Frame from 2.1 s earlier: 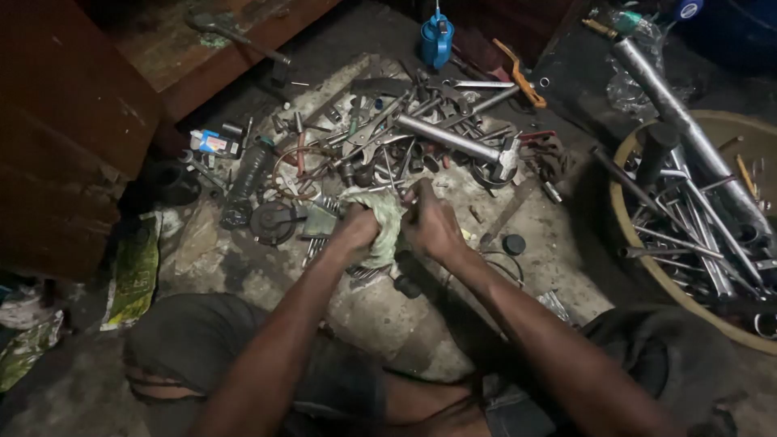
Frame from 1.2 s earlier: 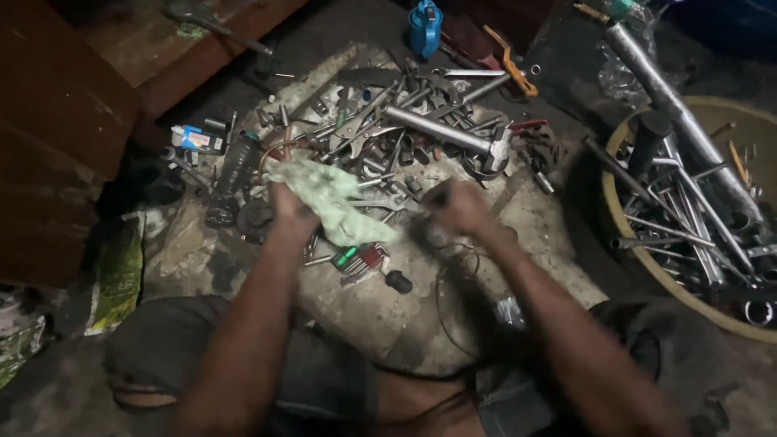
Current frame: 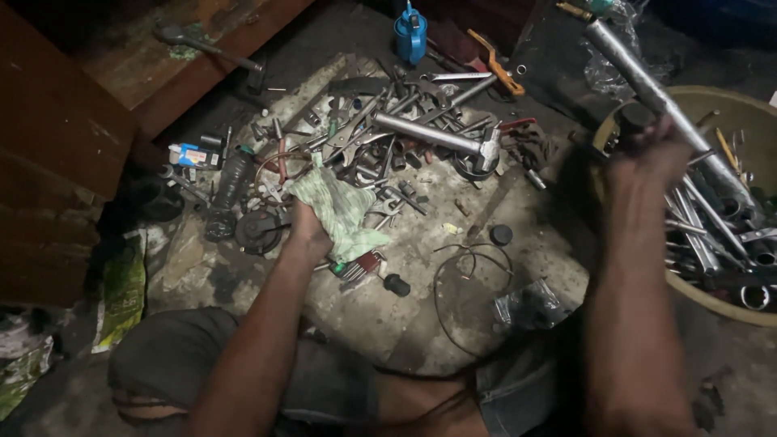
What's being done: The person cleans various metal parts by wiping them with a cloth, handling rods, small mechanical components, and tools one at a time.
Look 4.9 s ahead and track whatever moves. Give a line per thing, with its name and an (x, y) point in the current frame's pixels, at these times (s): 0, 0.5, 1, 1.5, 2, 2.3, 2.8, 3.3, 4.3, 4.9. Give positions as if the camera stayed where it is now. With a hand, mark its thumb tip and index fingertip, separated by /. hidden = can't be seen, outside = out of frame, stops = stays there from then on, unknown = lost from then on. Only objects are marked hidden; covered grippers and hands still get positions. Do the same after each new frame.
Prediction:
light green cloth: (338, 209) (340, 210) (346, 211) (346, 217) (355, 219) (388, 220) (371, 201) (384, 203) (380, 213) (391, 236)
short bent metal rod: (409, 202) (409, 202) (409, 202) (407, 203) (406, 191) (404, 202) (399, 180) (400, 190) (402, 207) (431, 184)
left hand: (313, 174)/(334, 178) (316, 177)/(343, 179) (311, 185)/(346, 183) (322, 188)/(346, 190) (334, 189)/(351, 191) (384, 208)/(393, 210) (350, 180)/(366, 182) (367, 173)/(385, 174) (354, 187)/(366, 182) (398, 215)/(406, 205)
right hand: (678, 120)/(672, 119) (637, 112)/(661, 102) (438, 208)/(449, 199) (409, 215)/(420, 207) (432, 193)/(419, 184) (416, 205)/(409, 196) (428, 181)/(424, 182) (411, 194)/(411, 183) (398, 218)/(402, 208) (394, 204)/(393, 194)

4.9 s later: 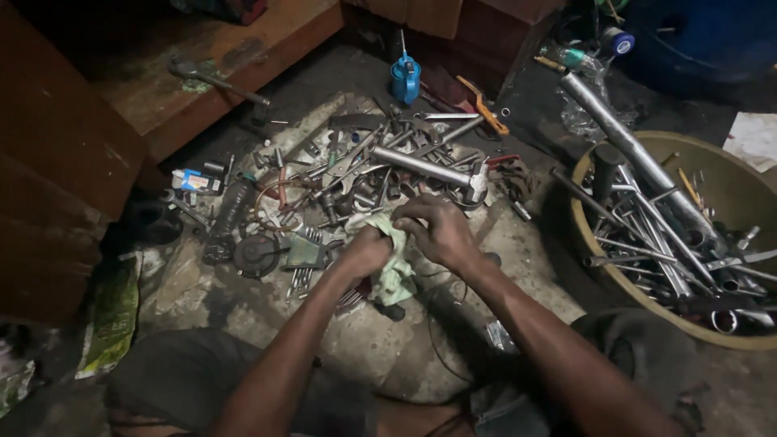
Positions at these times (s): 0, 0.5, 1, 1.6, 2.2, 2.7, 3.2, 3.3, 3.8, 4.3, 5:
light green cloth: (391, 257) (370, 242) (358, 229) (354, 230) (339, 230) (340, 230) (360, 233) (359, 228) (363, 232) (374, 225) (362, 237)
short bent metal rod: (429, 208) (455, 189) hidden hidden hidden hidden hidden hidden hidden hidden hidden
green-handled screwdriver: (340, 282) (340, 282) (340, 282) (340, 282) (340, 282) (406, 242) (357, 191) (324, 186) (324, 190) (351, 177) (350, 181)
left hand: (398, 237)/(405, 228) (354, 215)/(358, 202) (332, 193)/(356, 193) (323, 196)/(349, 194) (289, 194)/(299, 176) (280, 186)/(312, 184) (347, 202)/(363, 203) (335, 200)/(349, 199) (334, 207)/(347, 205) (372, 211)/(384, 213) (357, 225)/(358, 222)
right hand: (397, 225)/(396, 216) (491, 173)/(495, 168) (657, 164)/(651, 166) (541, 170)/(580, 149) (399, 261)/(386, 243) (428, 241)/(430, 236) (395, 233)/(388, 238) (375, 250)/(373, 245) (384, 255)/(383, 248) (394, 246)/(396, 245) (386, 259)/(378, 241)

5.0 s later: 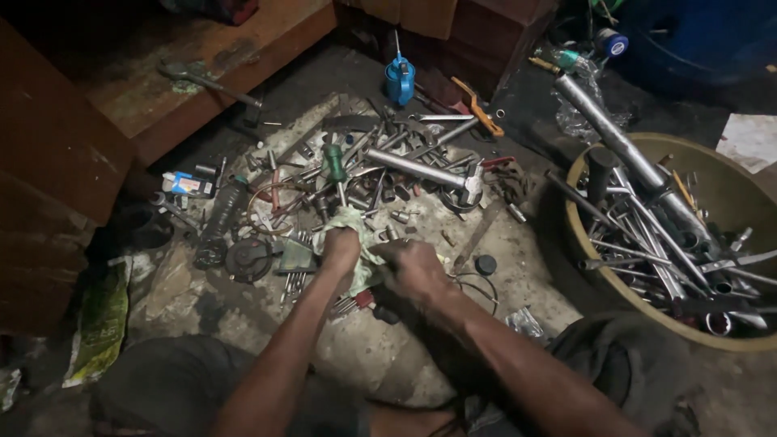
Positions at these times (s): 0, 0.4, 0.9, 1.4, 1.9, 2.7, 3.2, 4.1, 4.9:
light green cloth: (356, 240) (371, 246) (383, 253) (392, 256) (365, 241) (364, 225) (347, 198) (369, 202) (346, 208)
green-handled screwdriver: (340, 186) (372, 190) (398, 209) (436, 193) (441, 191) (411, 210) (390, 224) hidden (734, 273)
left hand: (351, 228)/(352, 225) (365, 223)/(366, 223) (388, 231)/(402, 234) (390, 249)/(390, 241) (355, 217)/(364, 222) (349, 189)/(366, 185) (323, 169)/(340, 161) (335, 189)/(341, 193) (313, 175)/(344, 164)
right hand: (377, 263)/(370, 245) (416, 214)/(413, 213) (391, 223)/(386, 226) (438, 188)/(428, 192) (436, 196)/(435, 196) (396, 247)/(388, 229) (392, 229)/(393, 232) (394, 233)/(394, 219) (618, 181)/(615, 170)

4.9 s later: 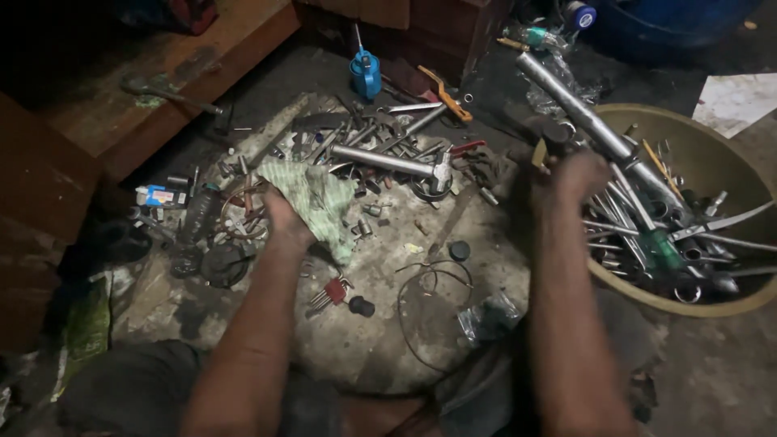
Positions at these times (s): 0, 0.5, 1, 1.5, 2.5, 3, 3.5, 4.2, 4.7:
light green cloth: (313, 204) (309, 208) (313, 239) (346, 237) (351, 250) (334, 252) (318, 255) (326, 252) (332, 250)
small steel socket: (363, 227) (363, 227) (363, 227) (370, 225) (385, 221) (352, 227) (344, 222) (346, 219) (373, 209)
left hand: (276, 174)/(307, 160) (280, 207)/(303, 191) (284, 209)/(306, 197) (356, 196)/(374, 192) (360, 210)/(379, 207) (342, 214)/(361, 212) (334, 216)/(351, 214) (328, 215)/(339, 216) (321, 213)/(337, 213)
right hand: (579, 156)/(577, 145) (456, 196)/(464, 186) (476, 212)/(489, 200) (464, 217)/(481, 209) (389, 212)/(384, 205) (382, 218)/(375, 195) (373, 233)/(371, 216) (362, 220)/(368, 212) (364, 219)/(362, 210)

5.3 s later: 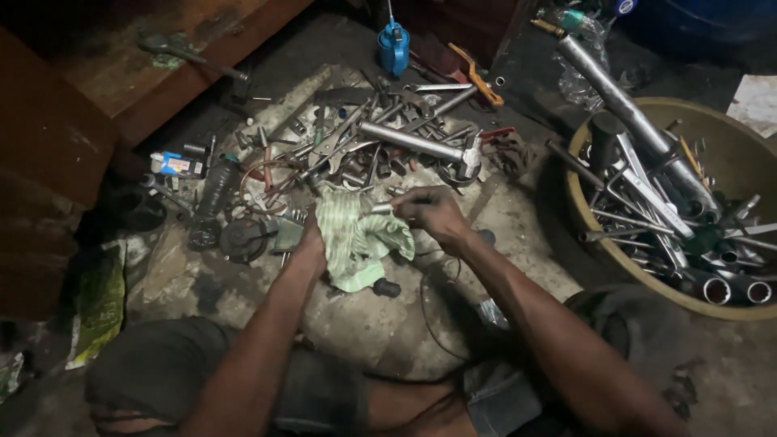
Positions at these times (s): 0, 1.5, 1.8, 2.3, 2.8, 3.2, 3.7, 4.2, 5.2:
light green cloth: (358, 238) (364, 234) (374, 234) (366, 235) (377, 235) (366, 231) (358, 232) (351, 228) (316, 215)
small steel socket: (381, 209) (396, 217) (395, 216) (392, 216) (385, 208) (380, 202) (374, 194) hidden hidden
small steel socket: (396, 191) (396, 191) (396, 191) (396, 191) (396, 191) (396, 191) hidden hidden (390, 208)
left hand: (332, 195)/(350, 198) (359, 210)/(367, 206) (373, 221)/(365, 203) (379, 220)/(387, 217) (386, 222)/(380, 204) (356, 200)/(358, 192) (352, 207)/(355, 201) (335, 191)/(357, 188) (279, 182)/(311, 175)
right hand: (400, 212)/(395, 205) (409, 223)/(399, 217) (415, 212)/(405, 213) (405, 226)/(391, 217) (417, 213)/(400, 211) (416, 205)/(405, 209) (401, 203)/(401, 188) (483, 150)/(482, 147) (398, 214)/(398, 195)

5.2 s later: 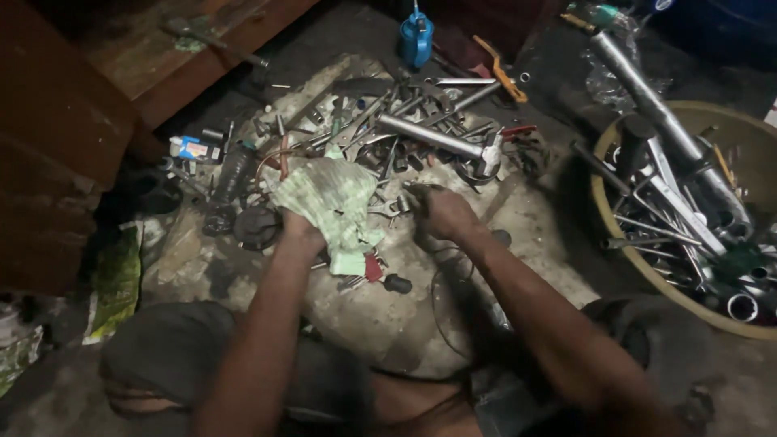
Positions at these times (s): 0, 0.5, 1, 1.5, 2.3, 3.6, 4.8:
light green cloth: (330, 206) (338, 211) (361, 216) (370, 219) (369, 223) (389, 196) (374, 227)
small steel socket: (404, 203) (410, 214) (393, 214) (392, 213) (400, 218) (381, 238) (393, 204)
left hand: (295, 172)/(326, 166) (313, 178)/(337, 175) (349, 193)/(384, 194) (379, 199)/(393, 205) (375, 203)/(384, 202) (384, 197)/(390, 176) (378, 202)/(392, 200)
right hand: (412, 208)/(413, 190) (412, 228)/(406, 211) (406, 216)/(394, 182) (400, 210)/(397, 204) (405, 217)/(405, 184) (358, 354)/(320, 256) (411, 209)/(410, 204)

